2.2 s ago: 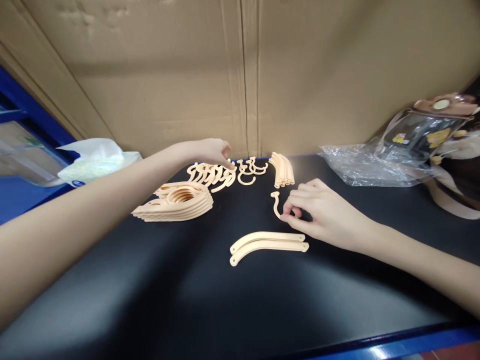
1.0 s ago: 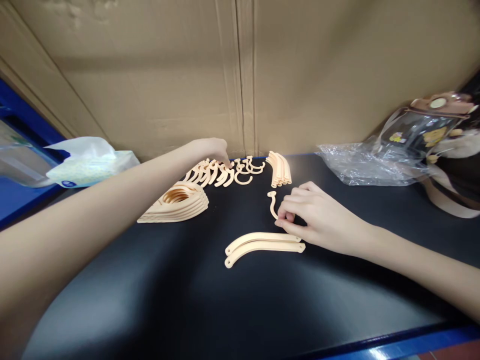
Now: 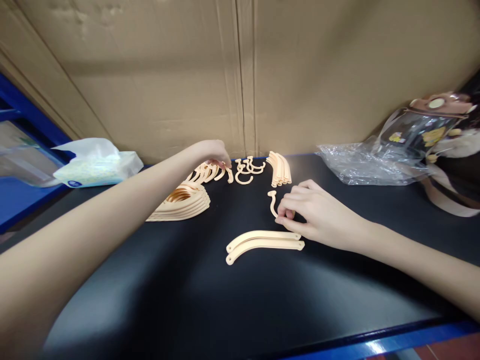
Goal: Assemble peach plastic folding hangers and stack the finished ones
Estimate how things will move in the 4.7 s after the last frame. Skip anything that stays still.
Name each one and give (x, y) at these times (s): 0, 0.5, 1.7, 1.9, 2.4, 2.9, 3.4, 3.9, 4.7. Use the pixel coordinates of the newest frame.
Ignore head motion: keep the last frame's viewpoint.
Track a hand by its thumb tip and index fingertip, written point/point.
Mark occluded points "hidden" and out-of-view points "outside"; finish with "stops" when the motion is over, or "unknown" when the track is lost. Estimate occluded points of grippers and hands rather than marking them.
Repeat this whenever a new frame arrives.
peach plastic hanger hook: (274, 211) (274, 212) (274, 215) (274, 215) (277, 216) (275, 218) (272, 188) (274, 190) (274, 194)
long peach hanger arm: (264, 243) (264, 243) (264, 243) (264, 243) (264, 245) (266, 248) (277, 254) (263, 252) (226, 228)
notched peach hanger end piece: (220, 174) (230, 192) (240, 205) stops
notched peach hanger end piece: (229, 175) (231, 195) (241, 208) (240, 208) stops
left hand: (231, 169)/(226, 172) (240, 183)/(233, 184) (255, 193)/(248, 192) (254, 214)/(248, 219) (246, 256)/(239, 250) (247, 259)/(237, 254) (256, 256)/(245, 256) (245, 228)/(242, 231) (242, 230)/(238, 234)
right hand: (279, 218)/(286, 223) (280, 214)/(285, 221) (283, 208)/(287, 214) (283, 202)/(283, 204) (283, 200)/(273, 200) (285, 201)/(278, 204) (272, 206)/(277, 212) (271, 207)/(284, 214) (274, 210)/(282, 217)

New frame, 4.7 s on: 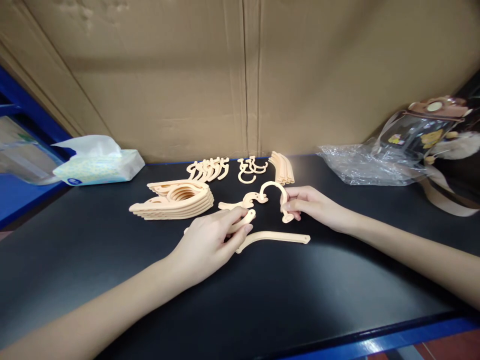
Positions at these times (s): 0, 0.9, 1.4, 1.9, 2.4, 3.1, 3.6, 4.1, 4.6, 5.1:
long peach hanger arm: (231, 226) (244, 224) (245, 224) (244, 225) (244, 226) (244, 225) (244, 225) (243, 226) (243, 227) (240, 231)
left hand: (250, 227)/(245, 232) (254, 229)/(254, 235) (256, 229)/(260, 229) (256, 229)/(262, 225) (256, 232)/(266, 220) (249, 231)/(264, 225) (252, 231)/(264, 228) (254, 229)/(261, 228) (255, 227)/(257, 231) (254, 231)/(264, 223)
right hand: (281, 207)/(290, 214) (278, 204)/(284, 197) (276, 206)/(273, 193) (277, 205)/(270, 192) (274, 208)/(265, 188) (274, 207)/(270, 188) (274, 208)/(270, 189) (271, 207)/(269, 189) (270, 209)/(268, 190) (282, 190)/(279, 192)

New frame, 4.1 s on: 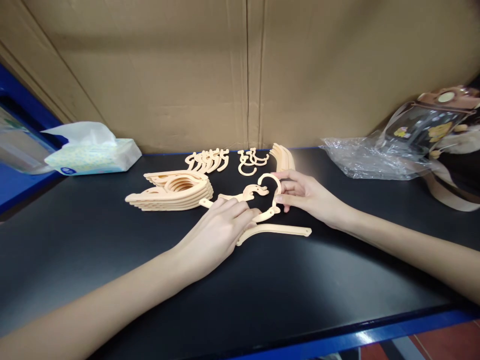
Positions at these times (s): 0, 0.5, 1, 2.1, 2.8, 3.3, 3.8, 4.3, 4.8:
peach plastic hanger hook: (277, 184) (277, 185) (285, 186) (246, 178) (253, 187) (255, 184) (255, 187) (257, 191) (259, 190)
long peach hanger arm: (242, 218) (242, 219) (240, 223) (216, 240) (218, 245) stops
long peach hanger arm: (274, 228) (274, 228) (274, 228) (283, 216) (282, 217) (282, 220) (282, 217) (282, 220) (282, 227)
left hand: (254, 221)/(261, 221) (255, 219)/(257, 223) (255, 223)/(264, 215) (251, 202)/(260, 205) (255, 211)/(264, 205) (255, 211)/(263, 206) (254, 213)/(262, 206) (257, 218)/(264, 212) (257, 222)/(263, 214)
right hand: (272, 198)/(270, 180) (271, 200)/(269, 181) (284, 180)/(280, 184) (276, 220)/(281, 221) (278, 223)/(273, 214) (278, 226)/(271, 217) (278, 223)/(271, 213) (278, 225)/(269, 213) (279, 233)/(267, 222)

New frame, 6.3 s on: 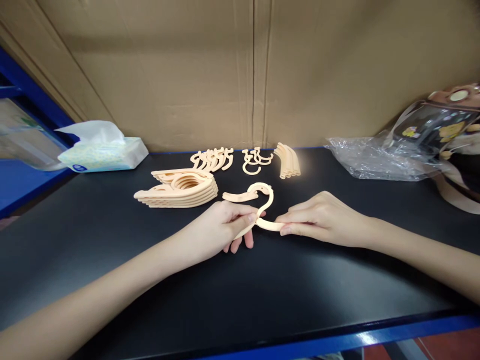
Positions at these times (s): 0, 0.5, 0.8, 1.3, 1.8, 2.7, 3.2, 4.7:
peach plastic hanger hook: (269, 195) (277, 200) (279, 200) (274, 193) (287, 185) (290, 192) (306, 169) (294, 184)
long peach hanger arm: (231, 237) (214, 229) (214, 228) (218, 228) (276, 231) (290, 220) (294, 218) (294, 216)
long peach hanger arm: (287, 227) (289, 214) (290, 203) (283, 200) (293, 186) (296, 186) (310, 163) (298, 176)
notched peach hanger end piece: (248, 194) (248, 194) (248, 194) (248, 194) (248, 194) (251, 191) (252, 195) (252, 219)
left hand: (264, 218)/(261, 237) (268, 232)/(250, 237) (268, 231)/(249, 237) (268, 232)/(254, 235) (270, 234)/(272, 228) (260, 215)/(264, 195) (241, 208)/(262, 196) (265, 228)/(254, 221)
right hand: (284, 232)/(274, 230) (277, 227)/(283, 205) (282, 211)/(283, 186) (283, 216)/(275, 206) (298, 191)/(291, 187) (282, 219)/(286, 210) (283, 223)/(288, 222) (282, 222)/(277, 216)

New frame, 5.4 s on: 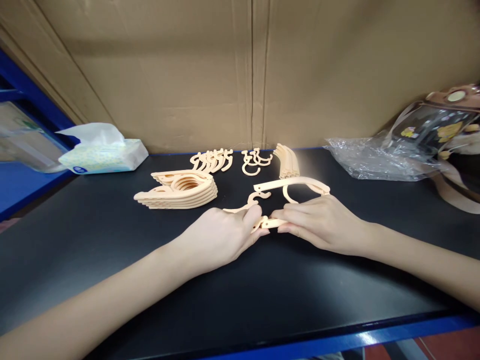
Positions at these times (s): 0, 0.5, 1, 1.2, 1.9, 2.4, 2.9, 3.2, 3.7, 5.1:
peach plastic hanger hook: (287, 192) (286, 199) (286, 200) (285, 200) (278, 198) (279, 189) (285, 181) (283, 181) (278, 183) (283, 206)
long peach hanger arm: (293, 220) (293, 222) (292, 222) (291, 224) (285, 220) (287, 228) (288, 220) (284, 225) (281, 229) (274, 226)
long peach hanger arm: (293, 181) (289, 190) (289, 189) (288, 189) (283, 186) (286, 181) (292, 175) (292, 177) (289, 178) (279, 196)
notched peach hanger end piece: (253, 225) (255, 230) (254, 231) (255, 233) (253, 228) (252, 216) (252, 206) (252, 228) (273, 216) (263, 205)
notched peach hanger end piece: (250, 202) (250, 202) (250, 202) (250, 202) (250, 202) (250, 202) (259, 189) (265, 196) (253, 200) hidden
left hand: (264, 228)/(250, 229) (263, 229)/(246, 231) (260, 230)/(245, 236) (261, 232)/(246, 237) (260, 230)/(251, 230) (250, 241)/(256, 239) (241, 216)/(262, 221) (262, 229)/(261, 232) (260, 236)/(265, 234) (252, 211)/(245, 217)
right hand: (284, 228)/(275, 222) (283, 229)/(274, 231) (280, 230)/(271, 230) (280, 232)/(271, 231) (290, 204)/(285, 204) (296, 191)/(284, 194) (302, 185)/(289, 184) (299, 190)/(287, 186) (292, 190)/(288, 184) (286, 212)/(271, 207)

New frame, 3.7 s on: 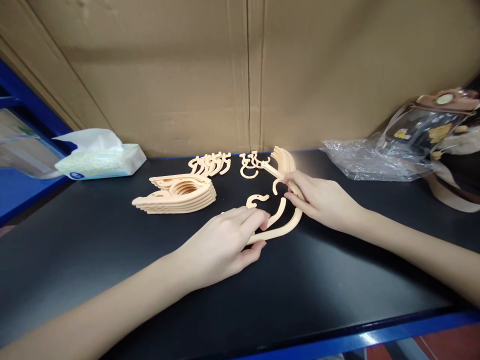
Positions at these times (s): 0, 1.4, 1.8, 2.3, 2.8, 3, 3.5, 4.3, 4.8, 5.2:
peach plastic hanger hook: (276, 186) (281, 210) (267, 220) (261, 217) (256, 223) (255, 222) (253, 220) (252, 220) hidden hidden
long peach hanger arm: (280, 232) (272, 230) (255, 222) (244, 207) (240, 203) stops
long peach hanger arm: (287, 181) (277, 200) (274, 213) (265, 231) (261, 244) (260, 244) (260, 241) (260, 233) (258, 231) (259, 228)
notched peach hanger end piece: (271, 219) (261, 209) (255, 202) (252, 204) (252, 203) (252, 204) hidden hidden hidden hidden
notched peach hanger end piece: (251, 204) hidden (242, 211) (257, 207) (269, 205) (270, 209) (281, 215) (305, 223) (302, 208) (289, 212)
left hand: (259, 239)/(264, 237) (250, 215)/(244, 221) (257, 218)/(243, 209) (243, 213)/(239, 209) (243, 208)/(243, 206) (245, 209)/(246, 208) (241, 209)/(244, 211) (261, 222)/(261, 213) (264, 234)/(261, 234) (264, 232)/(262, 231)
right hand: (290, 193)/(286, 187) (284, 215)/(269, 211) (281, 247)/(258, 214) (285, 205)/(277, 202) (286, 206)/(272, 207) (294, 214)/(285, 216) (306, 231)/(302, 231) (300, 231)/(308, 228) (295, 214)/(305, 216) (286, 212)/(303, 223)

